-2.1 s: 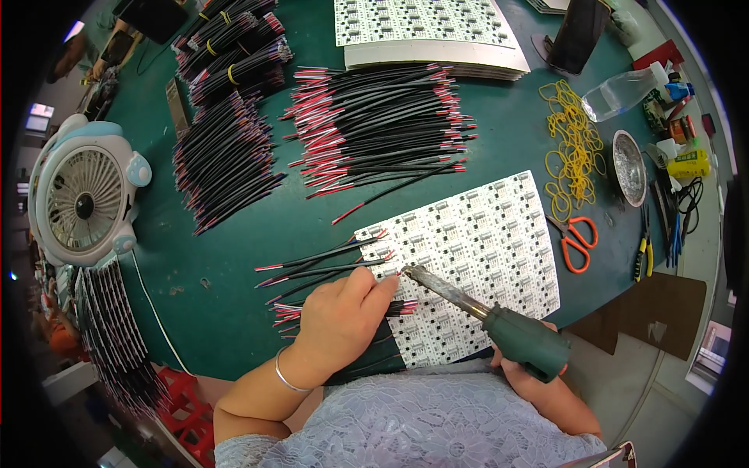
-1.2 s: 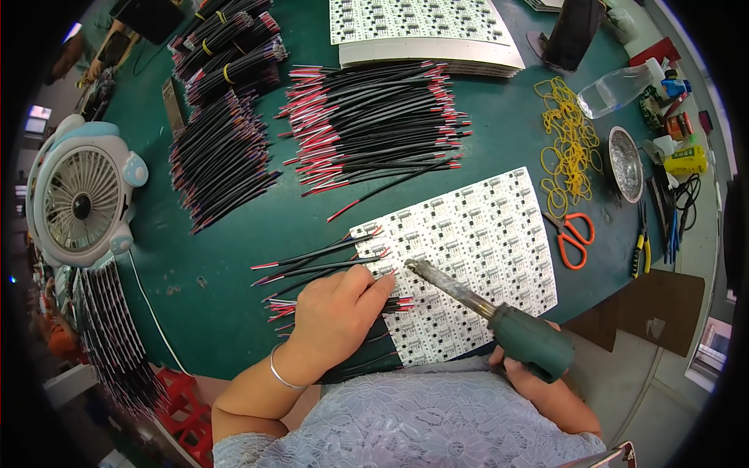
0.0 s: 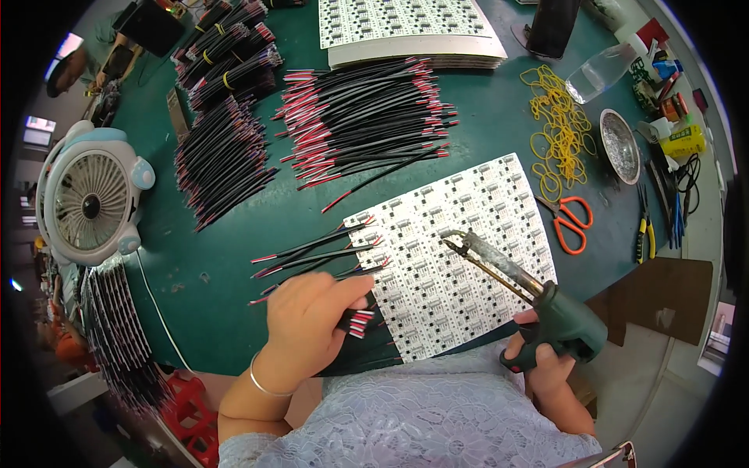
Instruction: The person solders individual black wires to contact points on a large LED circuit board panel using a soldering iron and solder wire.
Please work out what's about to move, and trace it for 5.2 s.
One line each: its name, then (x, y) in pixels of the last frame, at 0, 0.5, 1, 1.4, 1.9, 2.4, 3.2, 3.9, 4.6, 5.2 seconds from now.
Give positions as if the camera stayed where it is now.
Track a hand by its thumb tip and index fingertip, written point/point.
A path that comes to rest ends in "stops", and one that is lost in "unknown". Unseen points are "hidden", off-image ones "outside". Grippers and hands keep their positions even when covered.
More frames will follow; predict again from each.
green soldering gun: (557, 314) (528, 331) (517, 331) (522, 330) (513, 336) stops
bunch of black wires with red and white tips: (318, 314) (335, 316) (337, 313) (335, 312) (339, 312) (339, 312) (339, 310) stops
left hand: (358, 304)/(368, 279) (365, 311)/(381, 295) (368, 304)/(386, 288) (369, 306)/(385, 295) (378, 306)/(389, 293) unknown
right hand: (538, 348)/(534, 301) (504, 358)/(501, 336) (499, 356)/(495, 330) (501, 354)/(497, 338) (495, 356)/(495, 333) (497, 351)/(491, 333) (498, 353)/(495, 334) stops

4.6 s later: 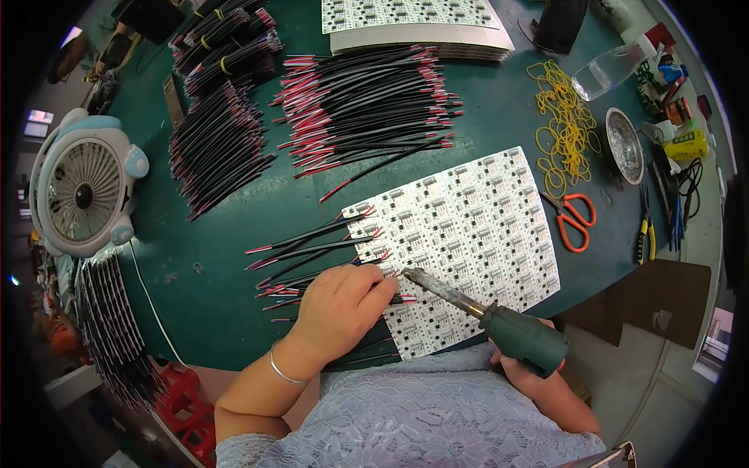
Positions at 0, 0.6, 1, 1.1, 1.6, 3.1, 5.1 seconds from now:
green soldering gun: (513, 332) (511, 335) (552, 304) (559, 283) (528, 319) (521, 341) (517, 339)
bunch of black wires with red and white tips: (337, 300) (336, 298) (335, 298) (336, 298) (327, 297) (339, 318) (337, 316)
left hand: (380, 298)/(391, 283) (377, 297)/(390, 283) (378, 297)/(389, 283) (377, 298)/(388, 283) (368, 294)/(381, 278) (380, 314)/(386, 295) (378, 314)/(388, 297)
right hand: (496, 353)/(494, 333) (498, 353)/(496, 336) (538, 337)/(526, 294) (553, 315)/(536, 274) (509, 351)/(508, 311) (500, 367)/(502, 337) (500, 361)/(496, 347)

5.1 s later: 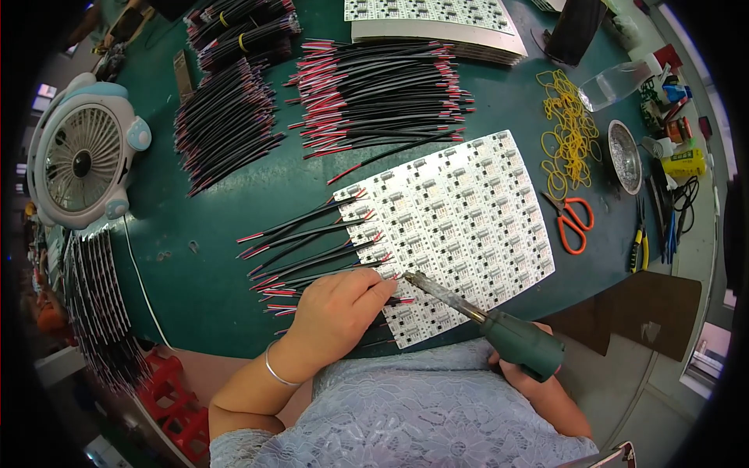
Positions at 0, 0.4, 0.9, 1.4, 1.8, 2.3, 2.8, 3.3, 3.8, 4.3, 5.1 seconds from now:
green soldering gun: (513, 337) (517, 341) (513, 338) (553, 289) (558, 252) (534, 330) (516, 337) (511, 338) (519, 339) (524, 345) (516, 343)
white LED circuit board panel: (449, 235) (449, 235) (449, 235) (447, 235) (441, 219) stops
bunch of black wires with red and white tips: (336, 303) (336, 303) (335, 301) (333, 300) (336, 310) (343, 316) stops
right hand: (495, 358)/(491, 344) (496, 358)/(493, 345) (495, 362)/(492, 346) (548, 321)/(529, 279) (558, 284)/(535, 251) (515, 354)/(505, 324) (499, 354)/(499, 340) (496, 352)/(496, 342) (502, 352)/(499, 344) stops

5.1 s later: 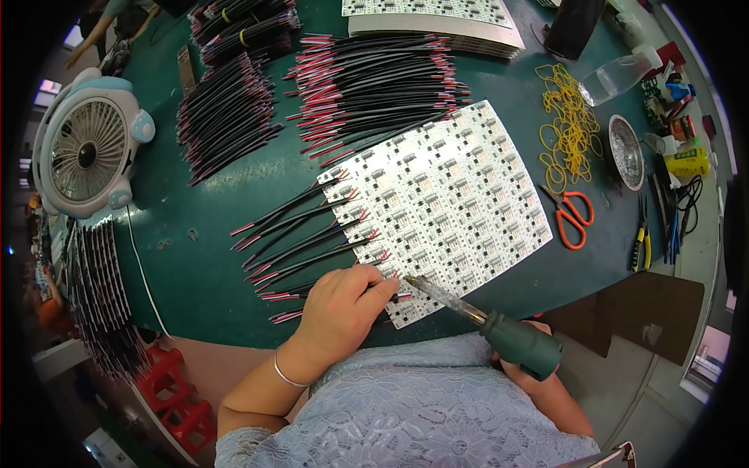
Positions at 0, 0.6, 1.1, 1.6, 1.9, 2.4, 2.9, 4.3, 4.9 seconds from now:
green soldering gun: (511, 338) (541, 327) (520, 342) (523, 343) (517, 342) (512, 341) (520, 345) (515, 348) (542, 339)
bunch of black wires with red and white tips: (338, 304) (342, 315) (348, 322) (348, 325) (350, 323) (352, 323) (350, 321) (347, 317) (349, 326)
left hand: (378, 297)/(393, 286) (384, 317)/(392, 300) (383, 315)/(395, 302) (380, 318)/(398, 304) (381, 317)/(399, 302) (381, 317)/(400, 298) (377, 314)/(399, 299) (379, 309)/(401, 303) (391, 323)/(400, 315)
right hand: (498, 353)/(494, 342) (521, 356)/(510, 318) (502, 362)/(499, 349) (503, 362)/(498, 347) (499, 362)/(497, 347) (497, 362)/(496, 346) (501, 367)/(498, 350) (502, 365)/(502, 351) (526, 366)/(521, 327)

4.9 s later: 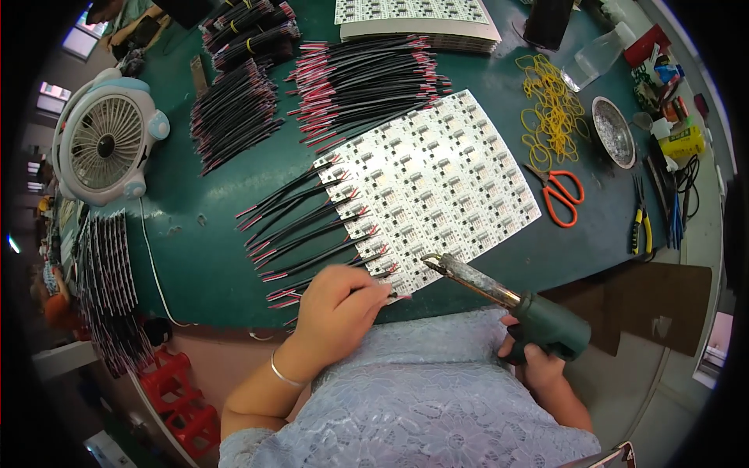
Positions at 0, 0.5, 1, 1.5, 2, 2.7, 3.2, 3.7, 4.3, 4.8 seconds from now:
green soldering gun: (540, 321) (522, 336) (517, 335) (530, 333) (518, 335) (523, 338) (517, 341) (553, 187) (550, 206) (548, 206)
white LED circuit board panel: (428, 187) (428, 187) (428, 187) (428, 187) (428, 187) (428, 187) (428, 187) (422, 201) (426, 215) (425, 214)
bunch of black wires with red and white tips: (339, 301) (346, 312) (346, 309) (347, 310) (346, 308) (345, 305) (344, 307) (335, 311) (334, 325) (334, 325)
bunch of black wires with purple tips: hidden hidden hidden hidden hidden hidden hidden hidden (236, 110) (152, 115)
left hand: (382, 300)/(388, 288) (378, 311)/(394, 301) (384, 306)/(399, 296) (386, 305)/(398, 296) (387, 303)/(397, 295) (387, 300)/(397, 295) (386, 302)/(396, 296) (383, 307)/(391, 298) (249, 119)/(253, 100) (147, 98)/(151, 97)
right hand: (523, 349)/(517, 310) (504, 356)/(499, 341) (499, 358)/(498, 339) (505, 354)/(503, 340) (501, 360)/(500, 340) (505, 360)/(502, 343) (501, 364)/(502, 341) (559, 206)/(535, 192) (556, 226)/(532, 215) (558, 227)/(533, 213)

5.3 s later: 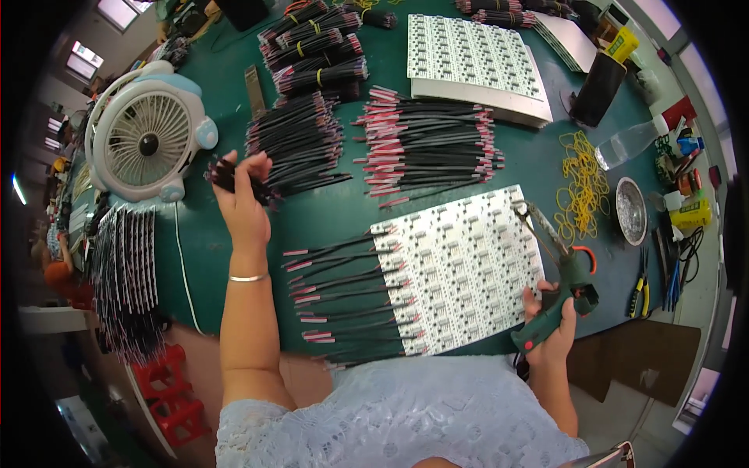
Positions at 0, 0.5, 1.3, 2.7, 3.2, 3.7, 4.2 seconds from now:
green soldering gun: (569, 276) (548, 269) (504, 290) (505, 290) (520, 287) (531, 294) (509, 307)
bunch of black wires with purple tips: (241, 184) (352, 253) (352, 260) (354, 249) (356, 251) (351, 263) (353, 264)
left hand: (232, 164)/(230, 152) (372, 253)/(389, 234) (375, 256)/(389, 238) (378, 249)/(392, 231) (376, 251)/(389, 233) (378, 264)/(385, 253) (382, 265)/(396, 248)
right hand: (572, 298)/(555, 282) (546, 294)/(526, 269) (486, 323)/(484, 301) (486, 325)/(487, 301) (498, 312)/(495, 289) (510, 320)/(503, 295) (496, 329)/(492, 306)

